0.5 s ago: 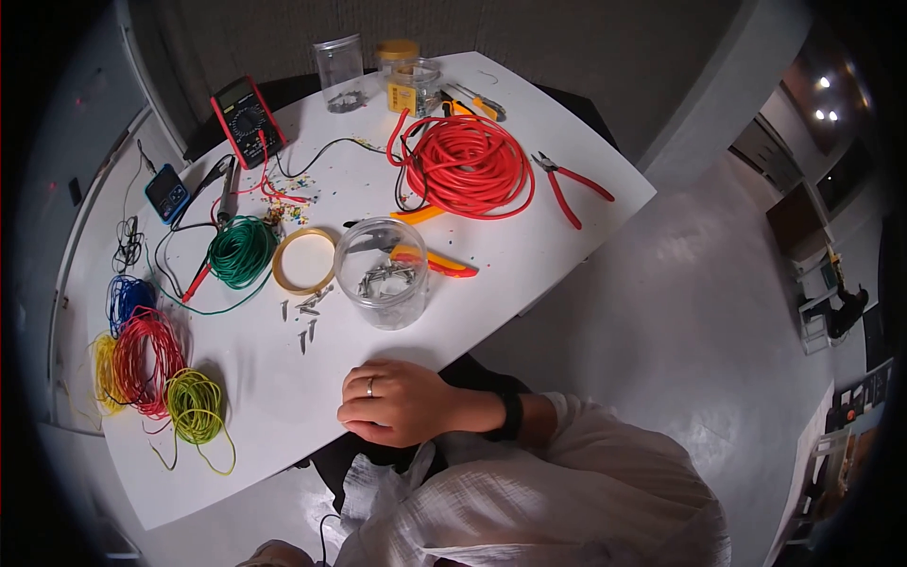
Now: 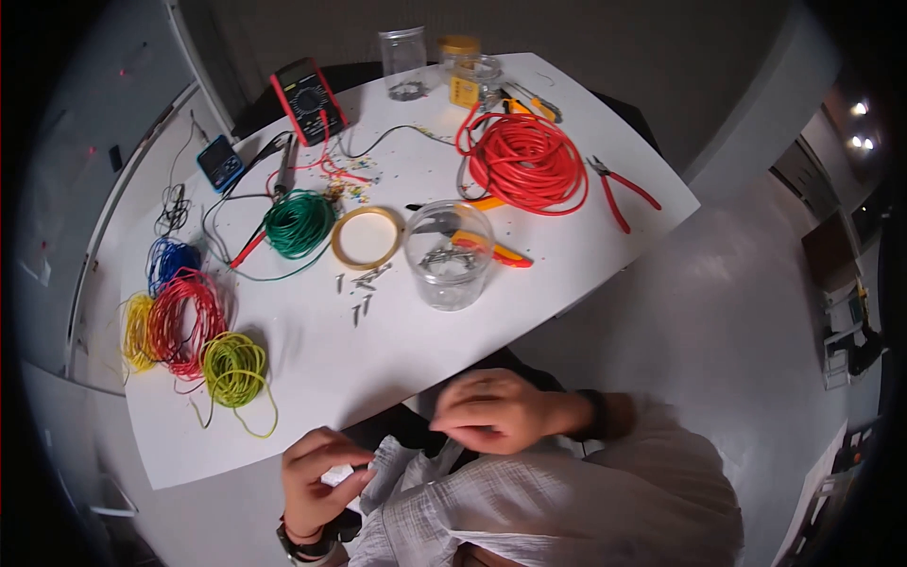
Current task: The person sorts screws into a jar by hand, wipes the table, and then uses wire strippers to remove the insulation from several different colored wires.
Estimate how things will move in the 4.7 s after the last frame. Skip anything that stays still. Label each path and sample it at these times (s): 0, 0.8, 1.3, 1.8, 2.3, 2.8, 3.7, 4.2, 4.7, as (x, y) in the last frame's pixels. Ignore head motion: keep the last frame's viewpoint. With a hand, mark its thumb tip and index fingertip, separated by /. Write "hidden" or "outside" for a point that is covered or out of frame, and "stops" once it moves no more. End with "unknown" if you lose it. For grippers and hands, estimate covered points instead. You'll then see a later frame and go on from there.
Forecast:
black smartphone: hidden hidden hidden hidden hidden hidden (579, 383) (550, 374) (549, 384)
left hand: (373, 473)/(367, 458) (370, 443)/(368, 435) (369, 444)/(368, 436) (369, 441)/(367, 434) (372, 436)/(370, 428) (377, 445)/(373, 438) (447, 413)/(449, 405) (483, 367)/(485, 352) (501, 363)/(506, 359)
right hand: (452, 429)/(445, 427) (588, 434)/(573, 428) (585, 428)/(567, 420) (571, 413)/(550, 405) (571, 419)/(549, 411) (599, 447)/(579, 438) (593, 363)/(561, 381) (570, 353)/(533, 371) (565, 360)/(534, 376)

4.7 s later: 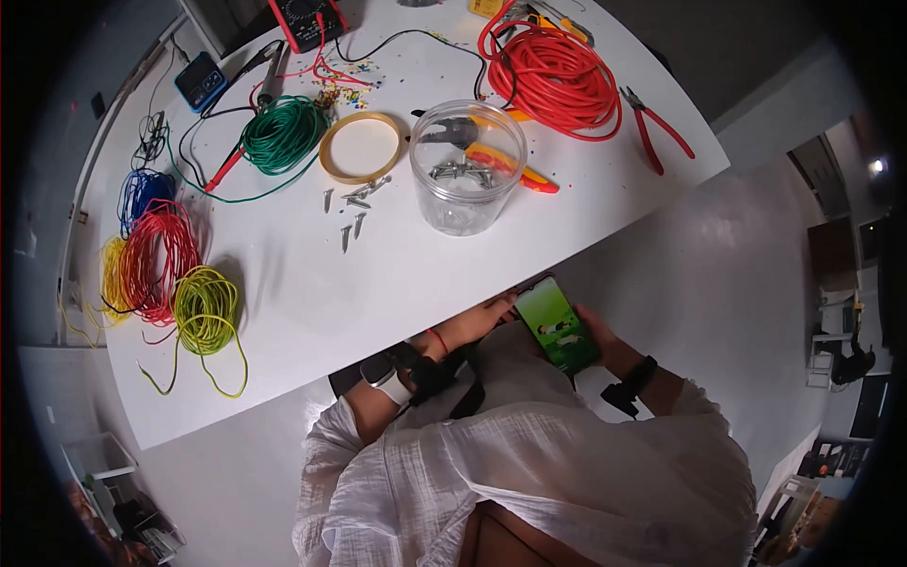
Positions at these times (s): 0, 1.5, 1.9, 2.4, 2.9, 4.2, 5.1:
left hand: (507, 298)/(511, 294) (521, 287)/(512, 299) (528, 286)/(514, 299) (543, 315)/(520, 286) (527, 313)/(527, 278) (492, 270)/(500, 278) (511, 293)/(509, 285)
right hand: (576, 302)/(541, 315) (580, 298)/(536, 316) (578, 300)/(534, 317) (575, 300)/(534, 315) (584, 289)/(536, 304) (576, 282)/(523, 301) (563, 295)/(525, 306)

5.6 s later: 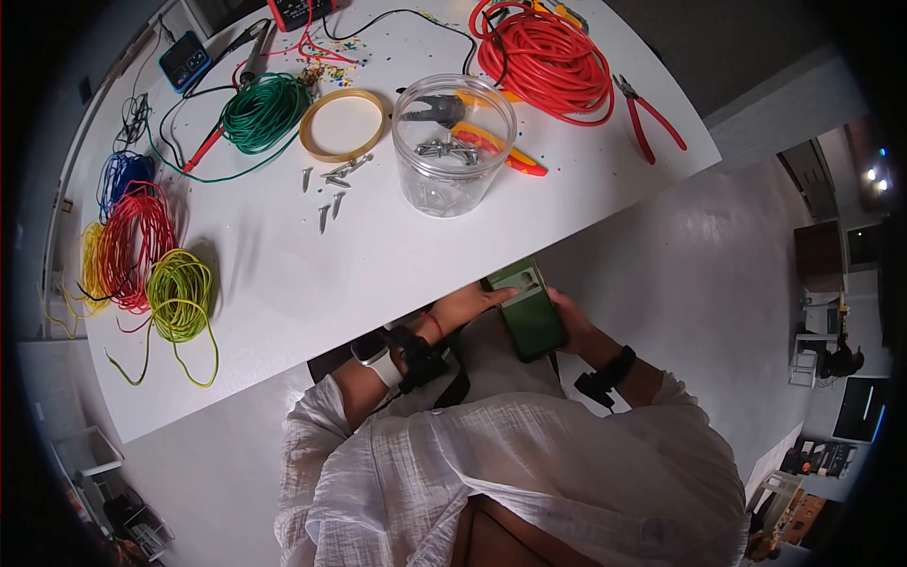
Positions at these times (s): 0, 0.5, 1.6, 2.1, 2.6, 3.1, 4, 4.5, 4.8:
left hand: (520, 294)/(499, 259) (491, 280)/(491, 282) (510, 290)/(503, 264) (507, 288)/(499, 265) (512, 291)/(498, 263) (504, 303)/(499, 266) (513, 309)/(505, 263) (504, 290)/(497, 270) (510, 293)/(501, 266)

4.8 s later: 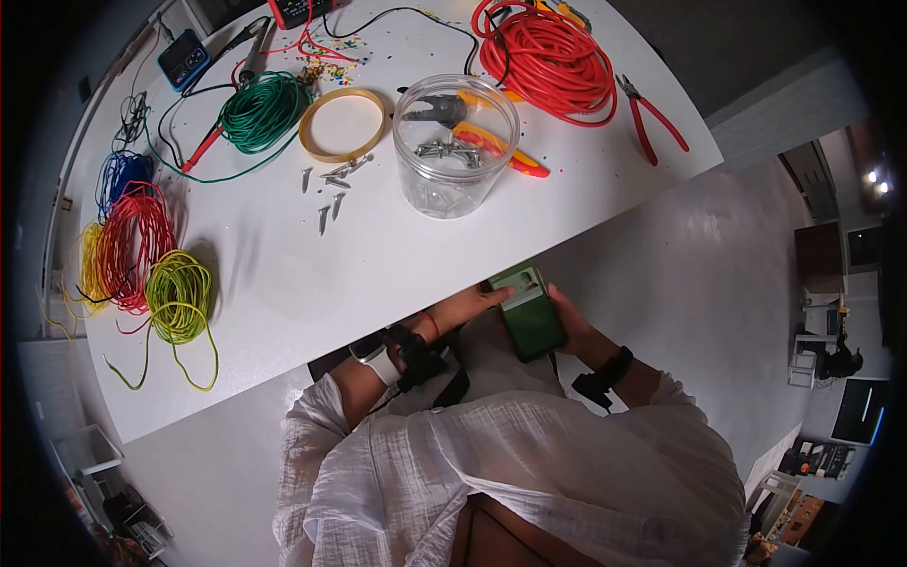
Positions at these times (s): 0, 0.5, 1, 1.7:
left hand: (511, 293)/(501, 265) (516, 320)/(509, 261) (496, 272)/(489, 262) (505, 279)/(496, 263)

